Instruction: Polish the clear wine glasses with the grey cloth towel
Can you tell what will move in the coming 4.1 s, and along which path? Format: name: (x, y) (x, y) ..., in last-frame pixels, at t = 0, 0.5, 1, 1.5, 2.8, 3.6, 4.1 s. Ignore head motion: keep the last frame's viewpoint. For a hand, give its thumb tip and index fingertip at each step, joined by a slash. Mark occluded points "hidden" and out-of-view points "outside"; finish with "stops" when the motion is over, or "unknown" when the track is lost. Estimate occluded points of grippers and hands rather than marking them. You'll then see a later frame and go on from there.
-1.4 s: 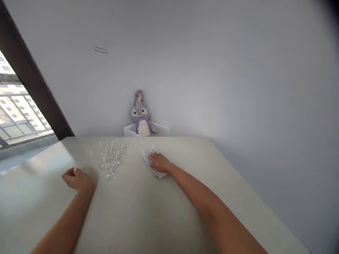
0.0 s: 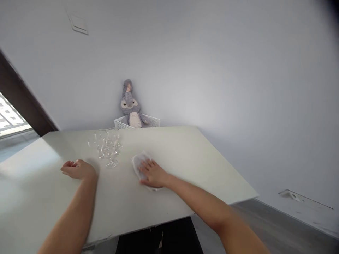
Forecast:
grey cloth towel: (144, 169) (199, 165) (182, 158) (151, 158) (169, 152) (151, 159) (156, 165)
clear wine glass: (111, 156) (111, 156) (111, 156) (109, 158) (141, 154) (145, 153) (147, 152)
left hand: (80, 164)/(73, 163) (81, 163)/(73, 162) (80, 163)/(72, 161) (99, 164)/(102, 163) (141, 150)/(140, 149) (144, 151)/(144, 149) (152, 157)/(150, 148)
right hand: (141, 182)/(140, 167) (196, 169)/(196, 161) (177, 160)/(180, 153) (149, 163)/(148, 156) (172, 143)/(167, 141) (151, 160)/(148, 155) (156, 152)/(154, 155)

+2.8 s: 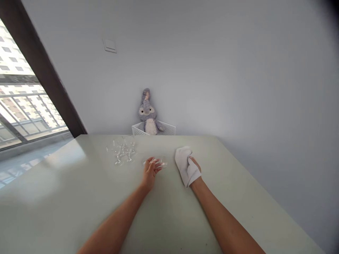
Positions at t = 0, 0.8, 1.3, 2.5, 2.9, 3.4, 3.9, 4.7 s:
grey cloth towel: (185, 165) (165, 173) (171, 179) (169, 179) (164, 181) (163, 179) (169, 180) (166, 164)
clear wine glass: (155, 164) (159, 165) (162, 164) (162, 166) (160, 168) (160, 169) (161, 168) (161, 166)
left hand: (155, 161)/(154, 159) (159, 163)/(159, 160) (166, 171)/(164, 159) (165, 172)/(166, 160) (160, 166)/(165, 164) (161, 167)/(167, 165) (161, 171)/(163, 167) (154, 167)/(153, 168)
right hand: (189, 156)/(184, 153) (165, 174)/(162, 167) (171, 165)/(168, 169) (172, 165)/(166, 168) (163, 175)/(160, 173) (160, 180)/(160, 180) (170, 170)/(167, 174) (165, 180)/(162, 168)

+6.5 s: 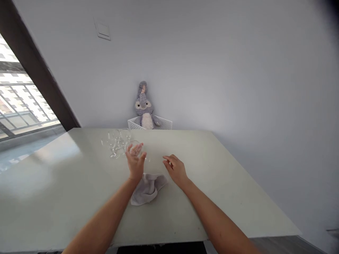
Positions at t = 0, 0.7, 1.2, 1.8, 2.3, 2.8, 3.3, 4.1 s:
grey cloth towel: (148, 189) (148, 189) (148, 189) (148, 187) (175, 158) (163, 161) (166, 172) (167, 165)
clear wine glass: (136, 150) (195, 145) (196, 143) (198, 141) stops
clear wine glass: (125, 145) (125, 145) (125, 145) (129, 144) (144, 148) (153, 155) (160, 160) (164, 161)
left hand: (146, 153)/(134, 146) (128, 153)/(125, 152) (129, 150)/(125, 145) (123, 147)/(131, 148) (141, 149)/(142, 148) (158, 160)/(155, 152) (161, 163)/(162, 155) (158, 161)/(161, 155)
right hand: (164, 161)/(162, 158) (192, 149)/(192, 153) unknown

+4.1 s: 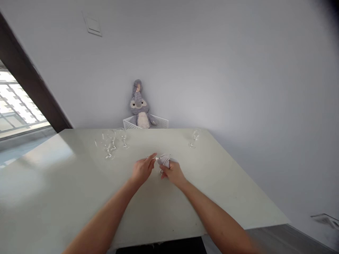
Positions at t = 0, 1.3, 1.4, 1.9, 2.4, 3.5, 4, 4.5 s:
grey cloth towel: (164, 164) (161, 155) (159, 155) (162, 161) (144, 180) (148, 182) stops
clear wine glass: (160, 160) (159, 154) (158, 152) (150, 155) (125, 150) (199, 144) stops
left hand: (155, 160)/(157, 154) (157, 161)/(159, 153) (156, 160)/(160, 153) (154, 157)/(146, 147) (135, 149)/(117, 145) (136, 153)/(132, 150) (124, 149)/(122, 148) (125, 140)/(123, 140)
right hand: (160, 166)/(160, 169) (163, 161)/(157, 161) (160, 164)/(155, 162) (159, 169)/(158, 171) (151, 182)/(147, 174) (196, 147)/(196, 150) (178, 160)/(177, 159) (140, 200)/(142, 185)

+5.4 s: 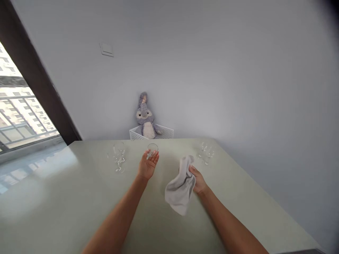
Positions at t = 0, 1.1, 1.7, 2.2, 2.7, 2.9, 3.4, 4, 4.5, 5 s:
grey cloth towel: (181, 187) (173, 187) (175, 189) (172, 192) (177, 186) (182, 177) (172, 174) (173, 169) (172, 180) (160, 194)
clear wine glass: (152, 151) (165, 174) (166, 175) (166, 175) (170, 175) (169, 171) (170, 174) (172, 169) (164, 171) (145, 165)
left hand: (147, 152)/(150, 151) (170, 182)/(168, 168) (169, 179)/(168, 168) (168, 176)/(170, 169) (164, 179)/(165, 175) (161, 176)/(161, 175) (165, 181)/(165, 184) (168, 178)/(168, 171) (169, 176)/(164, 167) (153, 166)/(141, 159)
right hand: (187, 166)/(182, 166) (174, 178)/(169, 178) (177, 174)/(171, 180) (172, 181)/(168, 182) (177, 175)/(173, 180) (185, 167)/(181, 173) (174, 178)/(170, 173) (173, 176)/(170, 172) (169, 181)/(168, 182) (160, 211)/(154, 196)

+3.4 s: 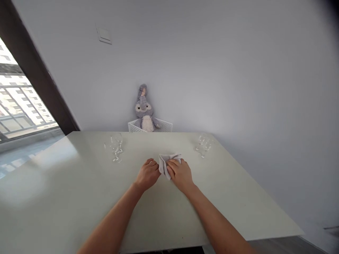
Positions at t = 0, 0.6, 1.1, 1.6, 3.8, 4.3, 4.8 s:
grey cloth towel: (168, 164) (169, 159) (168, 170) (155, 182) (147, 186) (149, 190) (165, 173)
clear wine glass: (165, 164) (167, 159) (160, 160) (141, 154) (211, 153) stops
left hand: (160, 170)/(161, 173) (163, 167)/(164, 161) (164, 165)/(160, 157) (149, 155)/(138, 148) (108, 157)/(114, 155) (124, 156)/(127, 156) (154, 169)/(153, 166)
right hand: (169, 167)/(166, 163) (168, 165)/(166, 162) (164, 170)/(164, 171) (154, 197)/(150, 183) (139, 210)/(145, 191) (160, 174)/(153, 171) (175, 162)/(175, 163)

